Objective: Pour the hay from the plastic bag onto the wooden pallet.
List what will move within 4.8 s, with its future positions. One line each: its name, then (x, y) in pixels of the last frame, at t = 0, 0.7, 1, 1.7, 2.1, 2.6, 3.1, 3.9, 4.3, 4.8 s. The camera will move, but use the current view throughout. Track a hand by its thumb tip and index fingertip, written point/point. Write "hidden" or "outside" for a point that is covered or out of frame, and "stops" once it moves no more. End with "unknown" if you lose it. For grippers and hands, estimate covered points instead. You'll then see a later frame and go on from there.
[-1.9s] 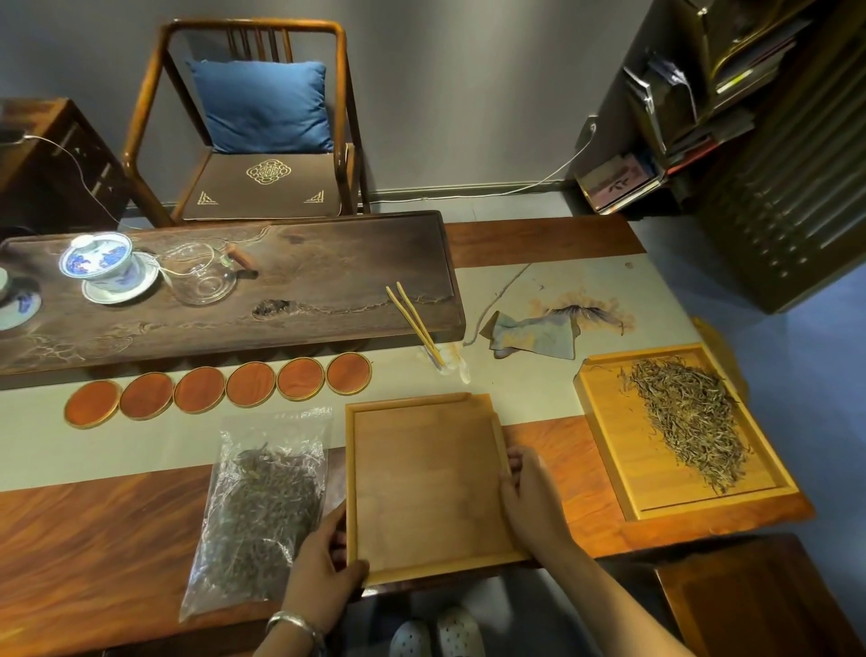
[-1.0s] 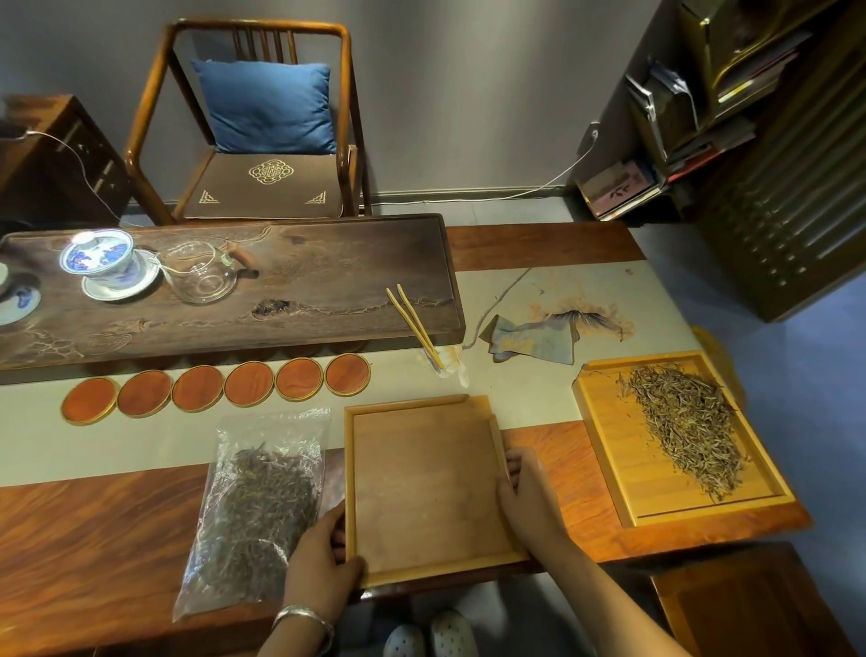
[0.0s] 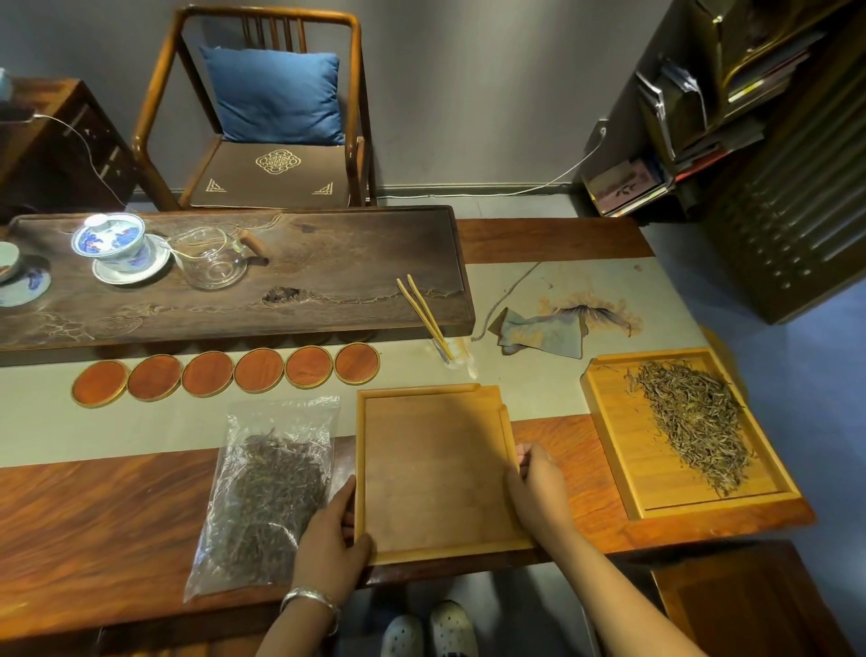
clear plastic bag: (265, 497) (264, 499) (256, 509) (256, 525) (264, 520) (262, 527) (274, 515) (277, 485) stops
bunch of dried hay strands: (265, 505) (265, 508) (267, 520) (270, 526) (268, 552) (267, 563) (275, 550) (279, 522) stops
left hand: (369, 538)/(356, 474) (325, 449)/(258, 411) (291, 455)/(269, 432) (292, 495)/(267, 450) (268, 484)/(282, 497) (245, 455)/(256, 496) (254, 464)/(264, 495) (238, 455)/(226, 518) (255, 477)/(240, 525) (237, 465)/(239, 505)
right hand: (511, 463)/(509, 460) (359, 429)/(357, 413) (306, 404)/(314, 386) (285, 459)/(291, 452) (286, 473)/(275, 490) (252, 467)/(267, 484) (276, 454)/(267, 485) (319, 426)/(333, 449) (315, 424)/(331, 450) (302, 474)/(331, 454)

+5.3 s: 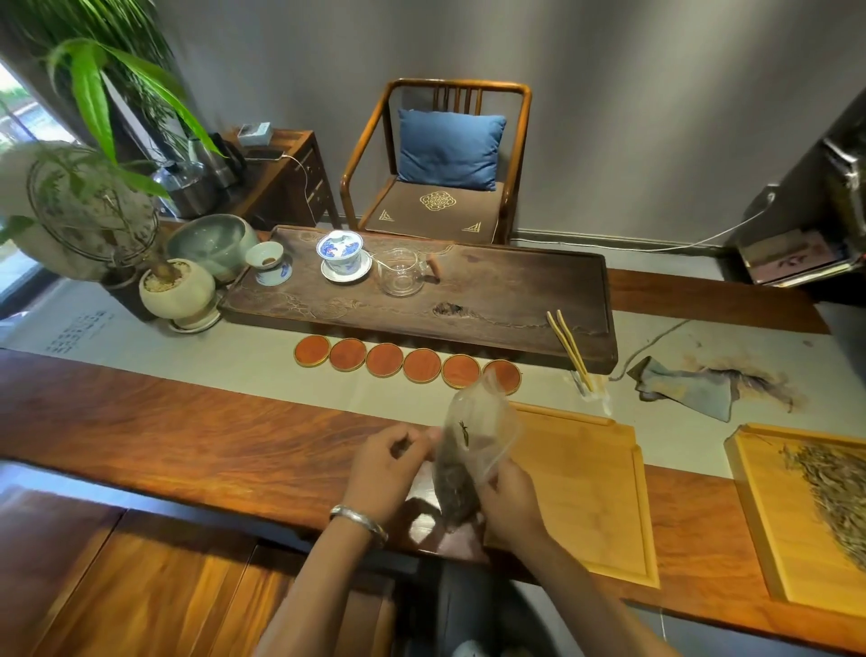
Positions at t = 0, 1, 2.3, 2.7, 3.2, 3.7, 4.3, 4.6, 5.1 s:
clear plastic bag: (471, 454) (584, 485) (580, 530) (576, 520) (585, 491) (590, 492) (591, 494) (591, 490) (601, 476)
bunch of dried hay strands: (459, 485) (569, 545) (572, 540) (567, 514) (573, 483) (575, 480) (576, 478) (579, 479) (581, 487)
left hand: (432, 433)/(432, 458) (567, 561)/(551, 490) (577, 533)/(540, 513) (533, 493)/(536, 495) (560, 526)/(543, 451) (543, 502)/(541, 458) (543, 496)/(544, 521) (556, 489)/(548, 497) (524, 447)/(537, 443)
right hand: (469, 467)/(470, 467) (597, 484)/(583, 483) (642, 519)/(623, 547) (628, 526)/(631, 507) (642, 507)/(653, 473) (655, 499)/(659, 472) (655, 511)/(661, 486) (660, 508)/(652, 544) (688, 472)/(673, 503)

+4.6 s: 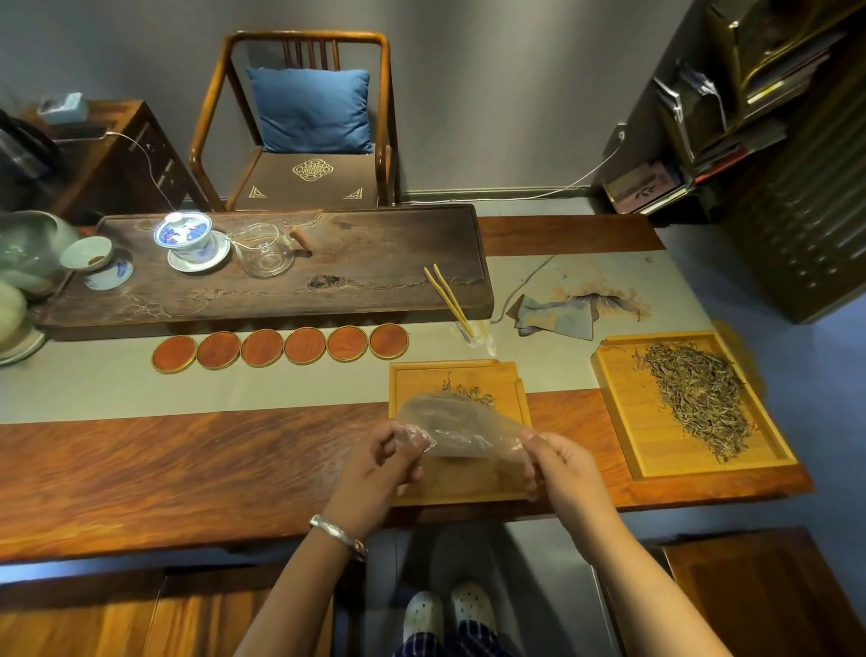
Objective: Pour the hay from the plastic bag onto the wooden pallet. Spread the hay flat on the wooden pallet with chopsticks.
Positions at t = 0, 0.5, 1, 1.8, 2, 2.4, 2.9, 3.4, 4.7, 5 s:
clear plastic bag: (461, 429) (464, 415) (465, 406) (466, 445) (458, 444) (458, 447) (323, 415) (257, 448) stops
bunch of dried hay strands: (460, 421) (460, 429) (456, 452) (449, 435) stops
left hand: (424, 437)/(424, 446) (389, 405)/(402, 398) (381, 381)/(394, 393) (395, 494)/(402, 508) (404, 453)/(398, 458) (418, 440)/(415, 440) (268, 407)/(263, 402) (213, 442)/(208, 448) (388, 421)/(389, 424) (390, 422)/(389, 426)
right hand: (524, 429)/(520, 463) (535, 392)/(529, 423) (545, 370)/(535, 401) (535, 491)/(529, 507) (521, 437)/(522, 456) (494, 416)/(495, 439) (368, 399)/(372, 410) (305, 430)/(305, 431) (435, 289)/(449, 276) (459, 304)/(461, 301)

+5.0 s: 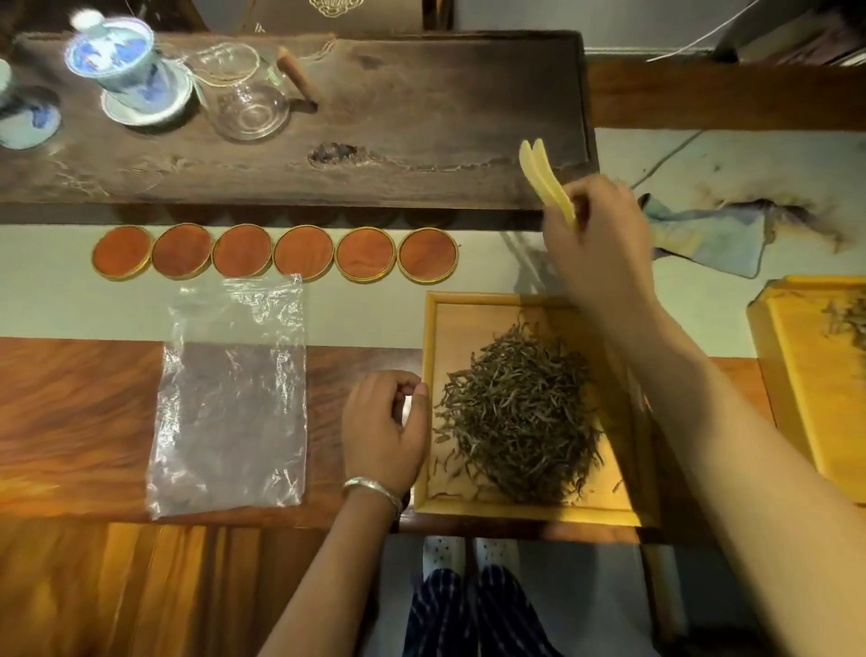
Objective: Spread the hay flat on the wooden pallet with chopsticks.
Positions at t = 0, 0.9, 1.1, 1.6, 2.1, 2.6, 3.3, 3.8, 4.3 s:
bamboo chopstick tongs: (558, 198) (517, 462) (511, 476) (501, 474) (540, 389) (510, 371) (489, 344) (542, 362) (578, 376)
right hand: (557, 199)/(559, 194) (526, 495)/(524, 473) (525, 512)/(522, 485) (519, 509)/(512, 480) (549, 416)/(551, 404) (517, 394)/(522, 385) (495, 366)/(501, 352) (548, 380)/(550, 376) (584, 397)/(584, 384)

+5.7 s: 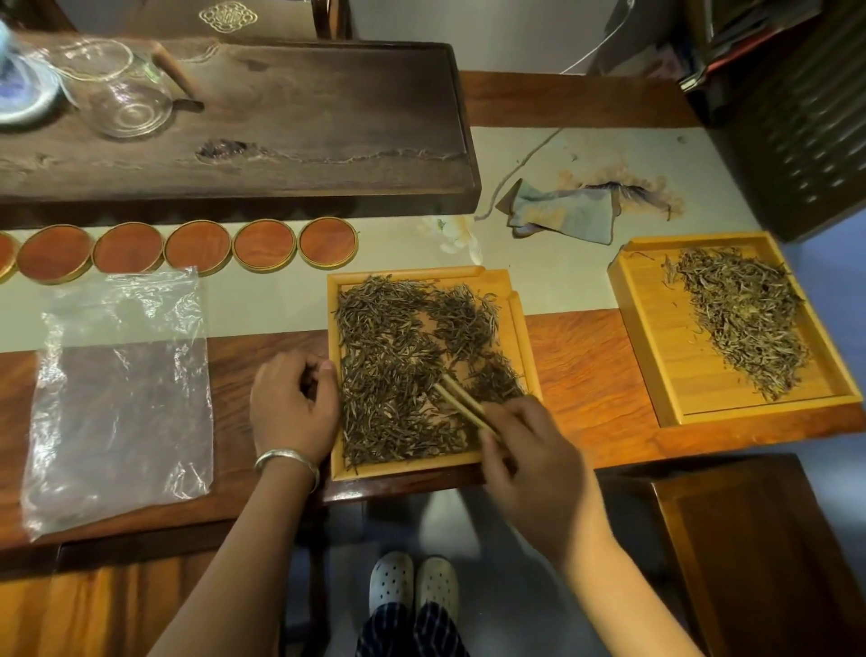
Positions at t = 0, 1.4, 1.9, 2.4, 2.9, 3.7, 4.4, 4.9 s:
bamboo chopstick tongs: (471, 412) (494, 341) (434, 326) (489, 321) (505, 346) (396, 405) (426, 360) (434, 342)
right hand: (483, 438)/(482, 408) (499, 352)/(502, 346) (437, 330)/(441, 321) (494, 336)/(498, 325) (510, 362)/(512, 347) (407, 426)/(405, 403) (432, 377)/(433, 362) (438, 354)/(439, 347)

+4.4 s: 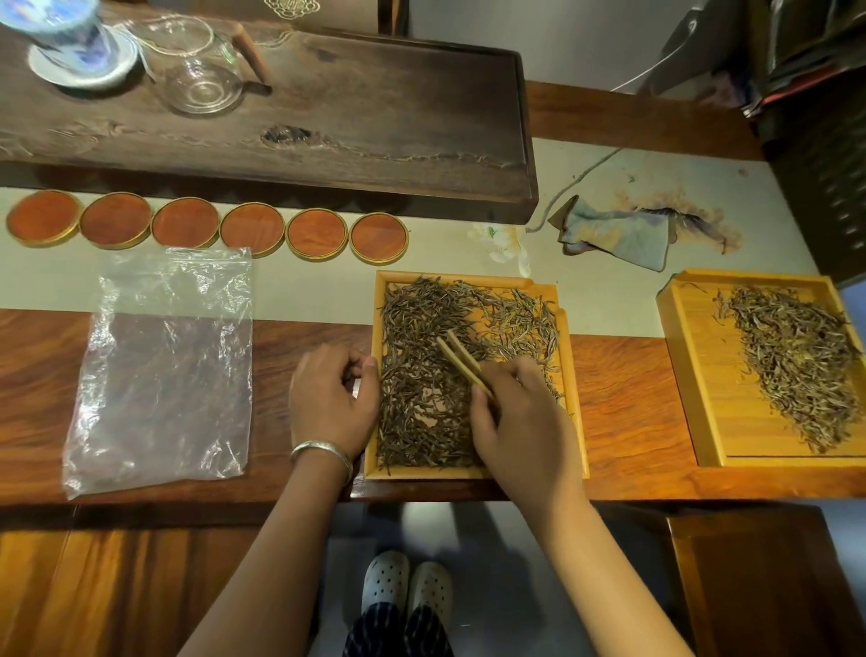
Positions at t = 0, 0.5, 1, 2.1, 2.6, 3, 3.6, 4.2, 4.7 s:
bamboo chopstick tongs: (471, 368) (481, 351) (449, 328) (459, 326) (425, 321) (438, 378) (486, 456) (570, 448) (589, 466)
right hand: (476, 387)/(477, 371) (485, 364)/(485, 357) (452, 335)/(457, 322) (462, 337)/(466, 324) (430, 329)/(438, 315) (449, 397)/(448, 373) (497, 480)/(493, 456) (575, 482)/(578, 451) (598, 503)/(597, 470)

